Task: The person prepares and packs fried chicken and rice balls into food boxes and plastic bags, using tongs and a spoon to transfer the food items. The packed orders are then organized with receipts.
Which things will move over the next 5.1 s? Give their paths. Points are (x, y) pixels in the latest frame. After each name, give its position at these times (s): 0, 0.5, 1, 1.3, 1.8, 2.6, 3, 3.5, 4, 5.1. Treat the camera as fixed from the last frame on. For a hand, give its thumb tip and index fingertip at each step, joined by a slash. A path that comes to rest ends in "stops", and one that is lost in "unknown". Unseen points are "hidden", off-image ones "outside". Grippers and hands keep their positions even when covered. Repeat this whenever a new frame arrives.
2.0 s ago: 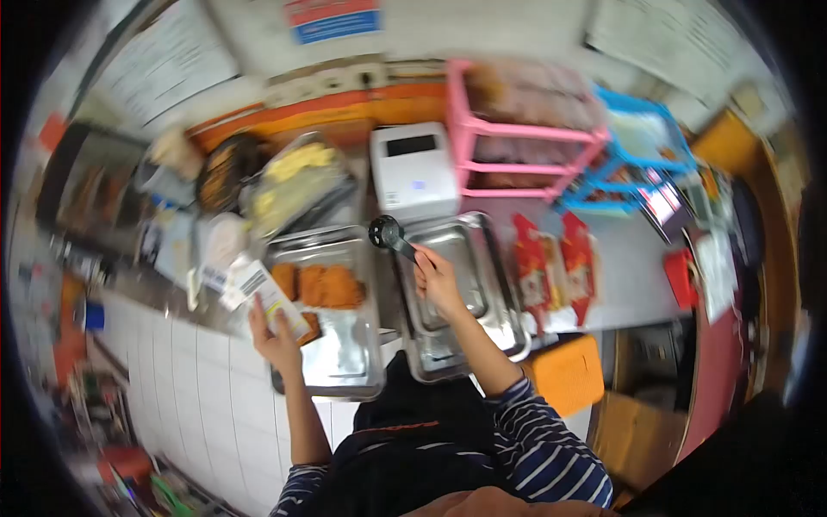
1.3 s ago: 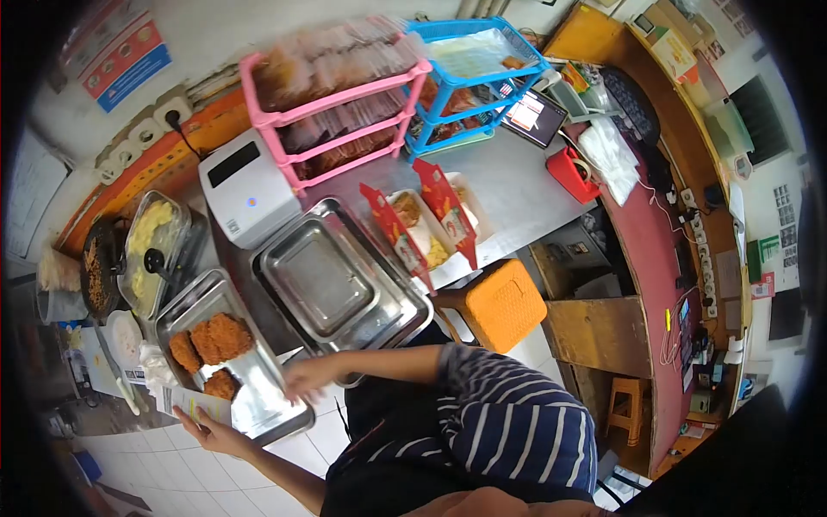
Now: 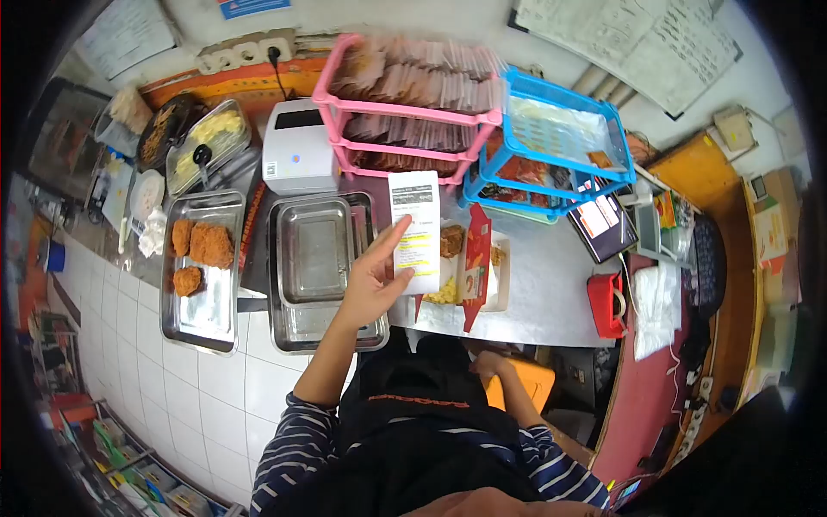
red chicken and rice box: (486, 269) (486, 269) (486, 269) (486, 269) (487, 283) (515, 270) stops
white paper receipt: (415, 233) (413, 243) (484, 260) (484, 260) (498, 262) (518, 265) (592, 297) (576, 297) (580, 299) (585, 291)
white paper receipt: hidden hidden (524, 307) (533, 284) (496, 236) (467, 215) stops
black pen: hidden hidden hidden hidden hidden hidden (643, 283) (596, 314) (640, 293) hidden
left hand: (411, 273)/(406, 218) (433, 285)/(423, 233) (527, 312)/(523, 296) (548, 307)/(545, 300) (501, 300)/(501, 282) (522, 281)/(517, 270) (592, 292)/(590, 280) (572, 321)/(576, 297) (575, 321)/(580, 295) (507, 302)/(502, 281)
right hand: (467, 375)/(467, 369) (512, 231)/(510, 241) (534, 301)/(538, 307) (538, 293)/(543, 295) (521, 240)/(516, 225) (621, 282)/(625, 269) (641, 277)/(643, 281) (593, 310)/(591, 306) (635, 285)/(635, 283) (560, 248)/(560, 234)

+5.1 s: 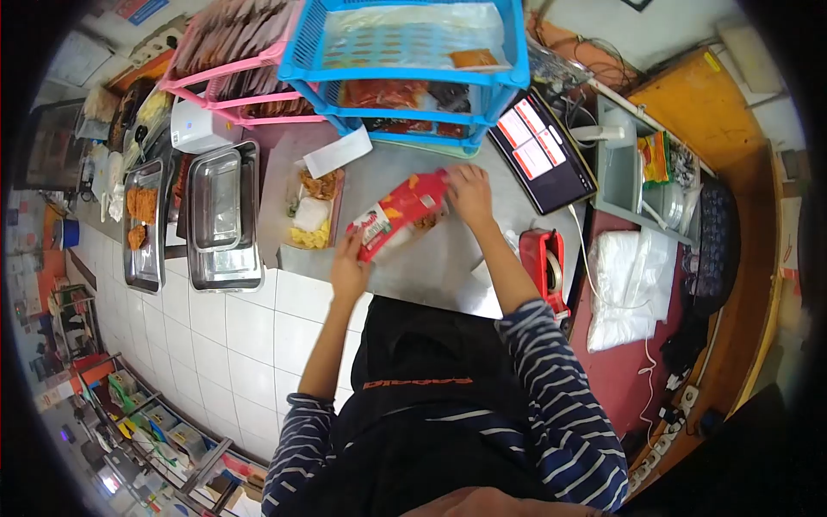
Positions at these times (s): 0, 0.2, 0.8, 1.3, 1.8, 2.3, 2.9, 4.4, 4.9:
red chicken and rice box: (402, 215) (421, 232) (432, 237) (429, 243) (424, 247) (426, 248) (434, 244) (456, 265) (458, 269)
white paper receipt: (509, 244) (509, 244) (509, 244) (509, 244) (509, 244) (509, 244) (509, 244) (469, 257) (483, 276)
left hand: (365, 253)/(358, 228) (385, 250)/(370, 224) (384, 236)/(386, 221) (387, 243)/(392, 225) (402, 275)/(422, 229) (407, 278)/(427, 256) (430, 272)/(428, 260) (461, 285)/(476, 262) (468, 292)/(483, 273)
right hand: (452, 189)/(448, 172) (466, 230)/(469, 220) (476, 259)/(470, 235) (454, 245)/(464, 252) (436, 285)/(439, 233) (501, 275)/(513, 262) (557, 331)/(557, 332) (463, 296)/(467, 280) (571, 315)/(577, 309)

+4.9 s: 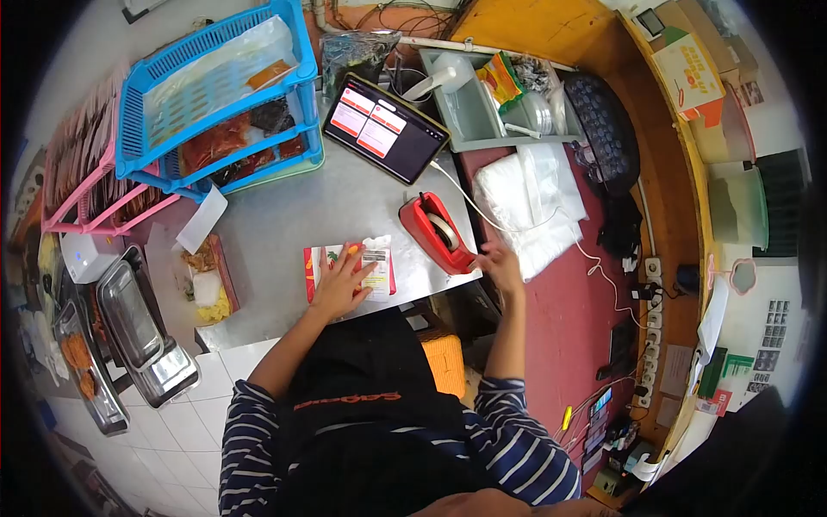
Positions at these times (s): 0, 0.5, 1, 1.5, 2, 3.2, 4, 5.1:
red chicken and rice box: (349, 273) (350, 270) (348, 272) (352, 270) (353, 263) (343, 257) stops
white paper receipt: (376, 268) (370, 269) (370, 270) (381, 248) (384, 243) (356, 270) hidden hidden
clear plastic bag: hidden hidden hidden (559, 175) (550, 180) (424, 280) (358, 299) (304, 295)
left hand: (369, 290)/(374, 265) (366, 286)/(364, 256) (368, 285)/(361, 247) (398, 278)/(395, 249) (412, 271)/(406, 243) (310, 345)/(306, 304) (229, 302)/(296, 281) (236, 312)/(262, 325)
right hand: (482, 260)/(486, 251) (454, 256)/(453, 253) (380, 266)/(397, 257) (546, 191)/(544, 185) (540, 174)/(541, 177) (478, 194)/(470, 198) (479, 216)/(476, 220) (330, 223)/(331, 207)

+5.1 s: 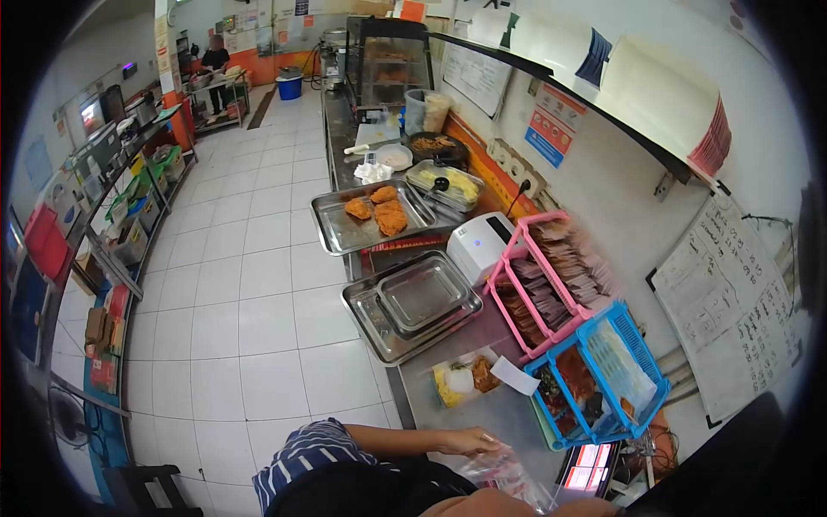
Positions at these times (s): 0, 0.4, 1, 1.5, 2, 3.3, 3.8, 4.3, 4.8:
clear plastic bag: (507, 476) (503, 465) (497, 460) (502, 466) (508, 458) (512, 478) (503, 474) (540, 505) (540, 499)
left hand: (504, 437)/(491, 453) (497, 428)/(489, 443) (499, 454)/(491, 454) (489, 476)/(480, 471) (485, 438)/(476, 428) (519, 441)/(513, 454) (488, 441)/(482, 439) (548, 468)/(556, 464) (528, 479)/(540, 477)
right hand: (551, 479)/(557, 474) (530, 467)/(533, 464) (507, 464)/(508, 463) (499, 461)/(498, 465) (499, 463)/(502, 466) (510, 500)/(513, 495) (522, 500)/(528, 496) outside outside

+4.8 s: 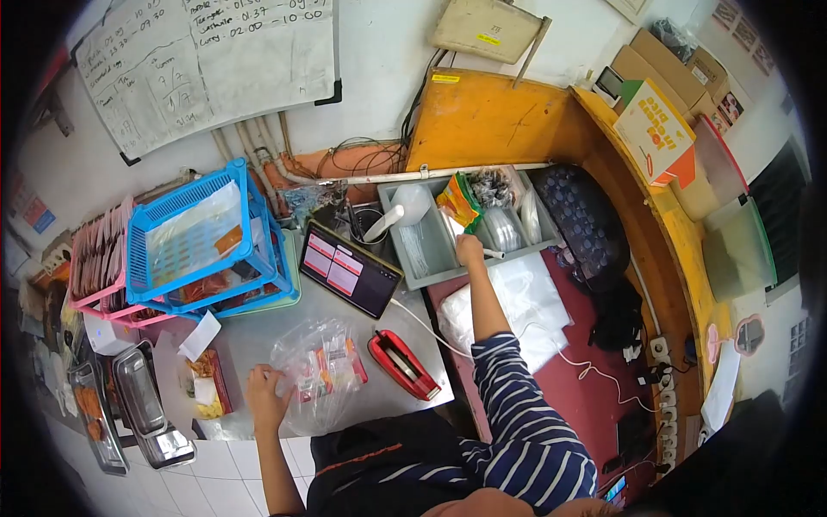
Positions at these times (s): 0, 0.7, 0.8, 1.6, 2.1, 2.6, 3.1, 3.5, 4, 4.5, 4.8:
red chicken and rice box: (326, 370) (326, 370) (326, 370) (327, 363) (251, 389) (305, 388) (299, 389) (244, 402) (277, 393) (285, 391) (301, 392)
white paper receipt: (340, 362) (340, 362) (340, 362) hidden hidden hidden (307, 391) hidden hidden hidden hidden
clear plastic bag: (317, 372) (316, 383) (309, 388) (248, 410) (263, 389) (294, 403) (272, 398) (235, 409) (270, 399) (300, 409) (291, 392)
small clear plastic packet: hidden (473, 223) (419, 257) hidden hidden hidden hidden hidden hidden hidden hidden
left hand: (281, 386)/(278, 376) (298, 384)/(297, 373) (283, 375)/(285, 363) (232, 394)/(236, 385) (214, 394)/(222, 383) (280, 434)/(277, 407) (205, 402)/(209, 397) (249, 429)/(246, 410) (275, 417)/(259, 395) (276, 439)/(267, 406) (289, 414)/(287, 381)
right hand: (454, 240)/(461, 240) (454, 227)/(461, 235) (392, 276)/(403, 284) (330, 388)/(309, 340) (266, 417)/(236, 369) (300, 403)/(279, 371) (316, 410)/(306, 377) (280, 435)/(279, 430) (293, 424)/(305, 379) (288, 415)/(289, 384) (289, 409)/(291, 387)

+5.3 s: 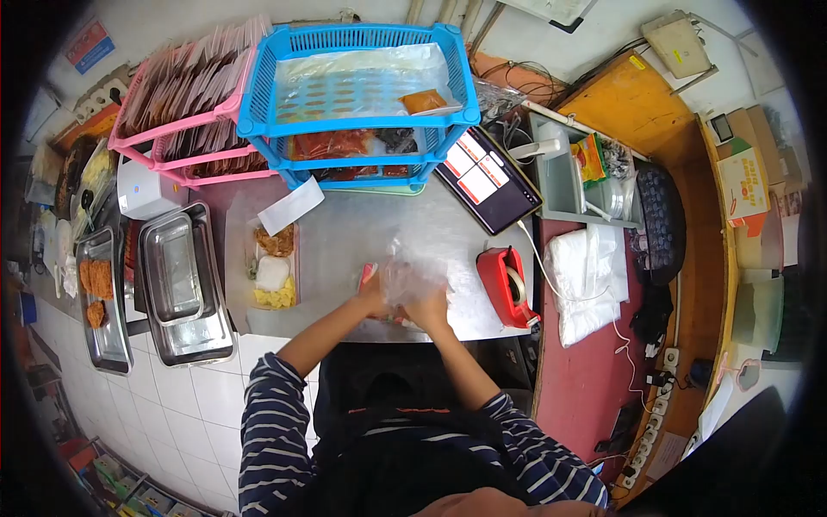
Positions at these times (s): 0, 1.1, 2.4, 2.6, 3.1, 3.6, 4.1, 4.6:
red chicken and rice box: (402, 292) (399, 290) (351, 267) (369, 269) (404, 289) (407, 295) (416, 299) (421, 297)
white paper receipt: hidden hidden (347, 249) (377, 257) (417, 281) (423, 288) (435, 291) (435, 290)
clear plastic bag: (410, 282) (409, 295) (360, 277) (368, 282) (404, 301) (405, 308) (414, 298) (415, 304)
left hand: (408, 305)/(416, 277) (420, 289)/(415, 281) (366, 282)/(358, 275) (377, 285)/(368, 274) (406, 303)/(400, 288) (408, 310)/(406, 294) (409, 301)/(419, 294) (411, 308)/(417, 300)
right hand: (403, 299)/(408, 282) (444, 301)/(442, 298) (455, 189)/(468, 165) (549, 174)/(550, 169) (551, 198)/(552, 198) (569, 199)/(569, 201) (446, 329)/(446, 324) (418, 316)/(423, 310)

